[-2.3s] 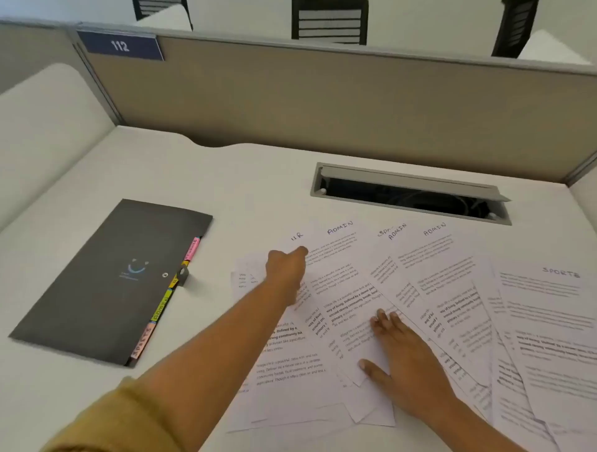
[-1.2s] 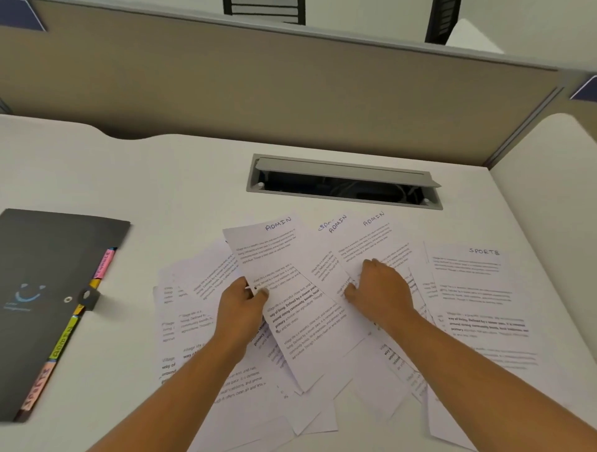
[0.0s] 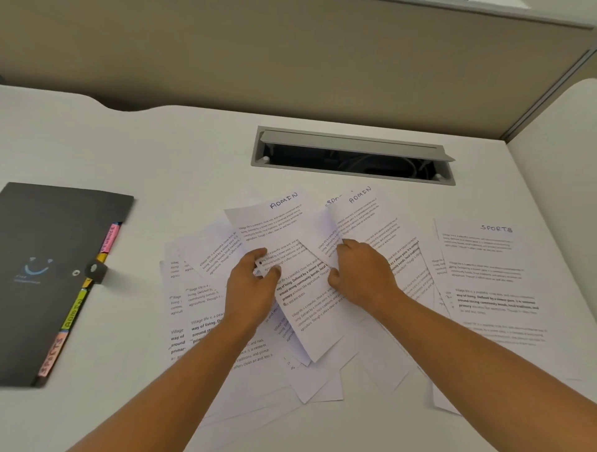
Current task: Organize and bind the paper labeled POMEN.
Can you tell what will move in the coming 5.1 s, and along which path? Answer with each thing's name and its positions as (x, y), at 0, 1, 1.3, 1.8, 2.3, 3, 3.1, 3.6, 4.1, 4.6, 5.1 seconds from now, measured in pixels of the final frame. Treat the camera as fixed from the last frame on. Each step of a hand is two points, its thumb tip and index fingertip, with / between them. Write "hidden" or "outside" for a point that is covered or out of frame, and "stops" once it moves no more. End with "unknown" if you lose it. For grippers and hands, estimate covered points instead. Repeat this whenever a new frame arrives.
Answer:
white printed papers labeled ADMIN: (297, 275) (277, 224) (277, 221) (276, 221) (278, 227) (288, 227) (288, 224) (290, 244) (293, 253) (289, 245) (292, 254)
white printed sheets labeled ADMIN: (382, 256) (325, 253) (326, 259) (321, 262) (322, 269) (324, 288) (326, 287) (339, 301) (338, 303) (338, 307) (342, 303)
left hand: (274, 264)/(265, 247) (302, 241)/(317, 252) (300, 240)/(317, 246) (294, 244)/(310, 253) (297, 243)/(314, 246) (308, 252)/(317, 244) (309, 251)/(319, 241) (297, 243)/(323, 225) (301, 232)/(331, 236) (313, 237)/(327, 224) (333, 249)/(335, 224)
right hand: (335, 266)/(344, 265) (302, 252)/(299, 257) (303, 248)/(303, 242) (300, 252)/(308, 238) (302, 253)/(309, 237) (312, 264)/(307, 255) (310, 267)/(311, 244) (309, 290)/(320, 235) (319, 271)/(320, 238) (326, 261)/(310, 235) (322, 252)/(319, 257)

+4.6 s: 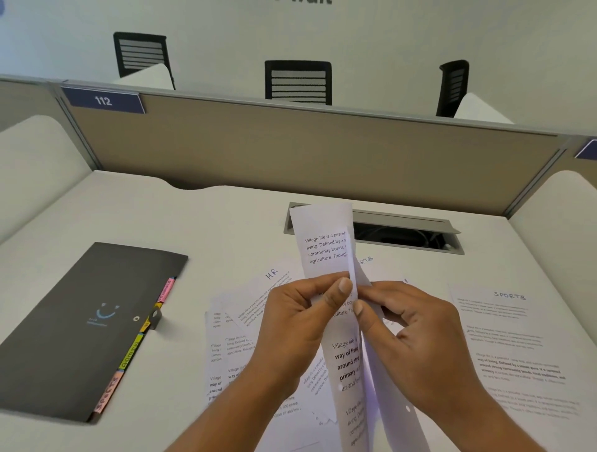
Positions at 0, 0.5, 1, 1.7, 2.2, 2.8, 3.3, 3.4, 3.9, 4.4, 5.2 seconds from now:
white printed papers labeled ADMIN: (331, 289) (333, 296) (326, 318) (288, 341) (322, 304) (302, 317) (326, 321) (338, 306) (346, 276) (325, 298) (339, 298)
white printed sheets labeled ADMIN: (368, 336) (370, 334) (372, 337) (356, 323) hidden hidden hidden hidden hidden hidden hidden
left hand: (348, 284)/(357, 275) (363, 293)/(363, 275) (320, 278)/(328, 276) (264, 307)/(276, 298) (285, 288)/(301, 302) (274, 271)/(289, 271) (262, 259)/(283, 257) (292, 291)/(301, 288) (298, 298)/(302, 285) (281, 287)/(292, 284) (306, 299)/(303, 279)
right hand: (358, 300)/(346, 282) (355, 295)/(352, 299) (357, 293)/(364, 296) (355, 300)/(350, 287) (274, 358)/(276, 328) (364, 297)/(388, 258) (367, 287)/(367, 287) (378, 283)/(376, 286) (375, 303)/(376, 287) (365, 335)/(358, 324) (353, 311)/(361, 291)

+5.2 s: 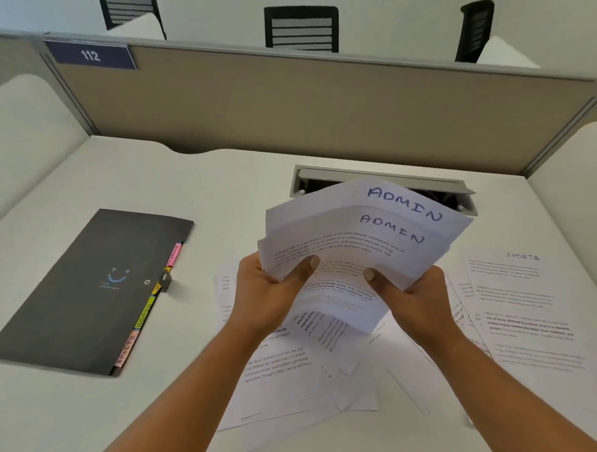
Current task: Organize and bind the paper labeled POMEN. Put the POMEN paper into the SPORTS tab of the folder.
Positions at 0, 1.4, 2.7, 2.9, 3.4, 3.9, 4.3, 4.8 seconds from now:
white printed papers labeled ADMIN: (350, 256) (349, 292) (326, 296) (321, 306) (320, 307) (316, 314) stops
black folder with colored tabs: (101, 286) (101, 286) (105, 288) (115, 288) (137, 295) stops
left hand: (316, 258)/(311, 237) (306, 270)/(315, 256) (64, 318)/(18, 324) (77, 324)/(29, 322) (168, 312)/(133, 289) (197, 310)/(158, 288) (198, 307)/(169, 283) (196, 311)/(162, 281)
right hand: (364, 269)/(373, 249) (374, 297)/(374, 274) (351, 305)/(349, 306) (337, 316)/(349, 304) (344, 316)/(341, 308) (341, 321)/(340, 316) (345, 321)/(345, 315) (345, 320)/(345, 313)

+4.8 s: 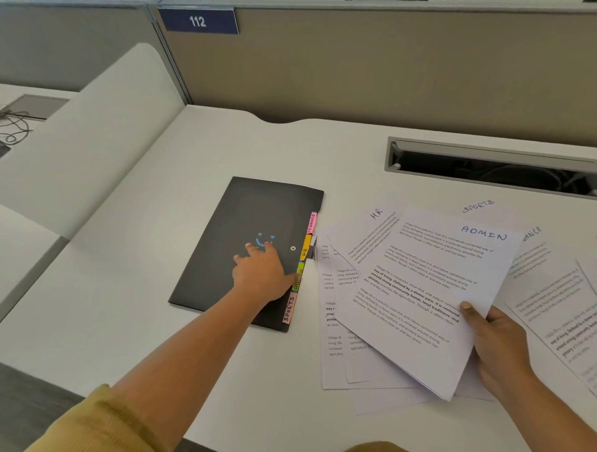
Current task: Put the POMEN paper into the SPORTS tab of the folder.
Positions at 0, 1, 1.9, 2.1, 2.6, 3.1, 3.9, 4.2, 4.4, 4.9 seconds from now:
white printed papers labeled ADMIN: (429, 296) (426, 297) (424, 278) (422, 279) (425, 269) (391, 247) (359, 233) (344, 235) (341, 232) (336, 228)
black folder with colored tabs: (249, 250) (246, 247) (267, 240) (259, 241) (278, 239) (284, 234) (296, 234) (298, 232) (298, 229) (305, 230)
left hand: (300, 277)/(265, 246) (283, 271)/(282, 233) (280, 240)/(266, 230) (298, 273)/(268, 220) (274, 239)/(294, 199) (291, 230)/(300, 223) (315, 228)/(321, 216) (321, 226)/(326, 214) (320, 223)/(325, 210) (331, 222)/(328, 202)
right hand: (462, 304)/(458, 297) (462, 305)/(458, 298) (464, 280)/(459, 271) (460, 279)/(455, 269) (469, 269)/(464, 259) (435, 227)/(429, 225) (394, 215)/(386, 210) (366, 221)/(371, 212) (356, 219)/(373, 196) (335, 228)/(355, 199)

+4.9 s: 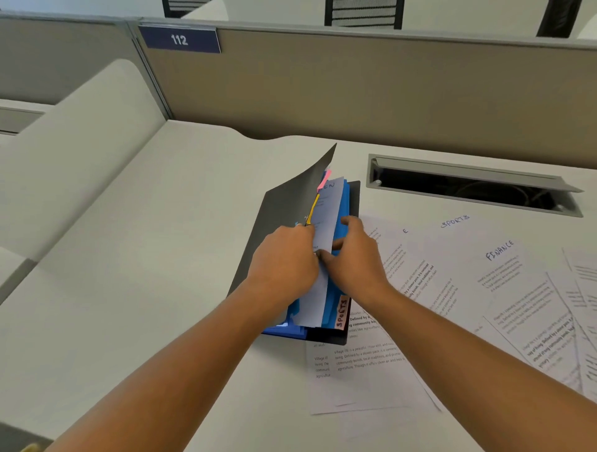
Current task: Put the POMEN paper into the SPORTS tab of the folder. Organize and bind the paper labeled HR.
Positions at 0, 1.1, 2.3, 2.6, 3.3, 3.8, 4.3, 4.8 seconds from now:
white printed papers labeled ADMIN: (321, 247) (301, 235) hidden hidden hidden hidden hidden hidden
black folder with colored tabs: (289, 250) (260, 252) (225, 251) stops
white printed papers labeled HR: (382, 270) (382, 270) (382, 270) (408, 301) (422, 292) (424, 284) (448, 291) (436, 292)
left hand: (316, 243)/(312, 222) (277, 252)/(283, 240) (330, 289)/(311, 261) (389, 304)/(368, 309) (385, 287)/(383, 292) (390, 268)/(404, 277) (406, 270)/(416, 269) (403, 275)/(410, 277)
right hand: (319, 247)/(338, 218) (405, 285)/(408, 281) (417, 325)/(430, 292) (418, 348)/(431, 298) (414, 346)/(429, 298) (404, 317)/(410, 281) (410, 306)/(403, 287) (413, 302)/(400, 312)

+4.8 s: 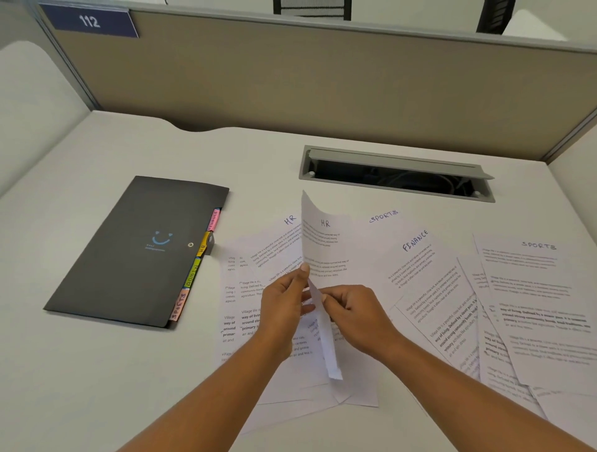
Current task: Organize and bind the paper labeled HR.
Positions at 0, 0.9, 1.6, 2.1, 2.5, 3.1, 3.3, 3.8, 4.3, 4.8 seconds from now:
white printed papers labeled HR: (328, 280) (319, 306) (326, 320) (329, 323) (340, 324) (343, 317) (348, 303) (384, 297) (388, 291) (413, 286)
single white sheet labeled HR: (278, 247) (278, 247) (278, 247) (278, 247) (278, 247) (286, 251) (288, 252) (292, 254) (296, 251) (247, 134)
left hand: (308, 265)/(318, 266) (283, 299)/(266, 275) (300, 292)/(307, 312) (286, 292)/(295, 299) (291, 291)/(298, 300) (299, 288)/(305, 277) (301, 267)/(309, 260) (277, 258)/(247, 230) (271, 240)/(264, 231) (233, 89)/(208, 96)
right hand: (319, 290)/(310, 301) (412, 269)/(414, 252) (323, 309)/(322, 287) (369, 305)/(368, 315) (383, 291)/(391, 298) (364, 294)/(403, 254) (394, 285)/(386, 275) (413, 292)/(407, 281) (427, 289)/(418, 278) (448, 282)/(447, 275)

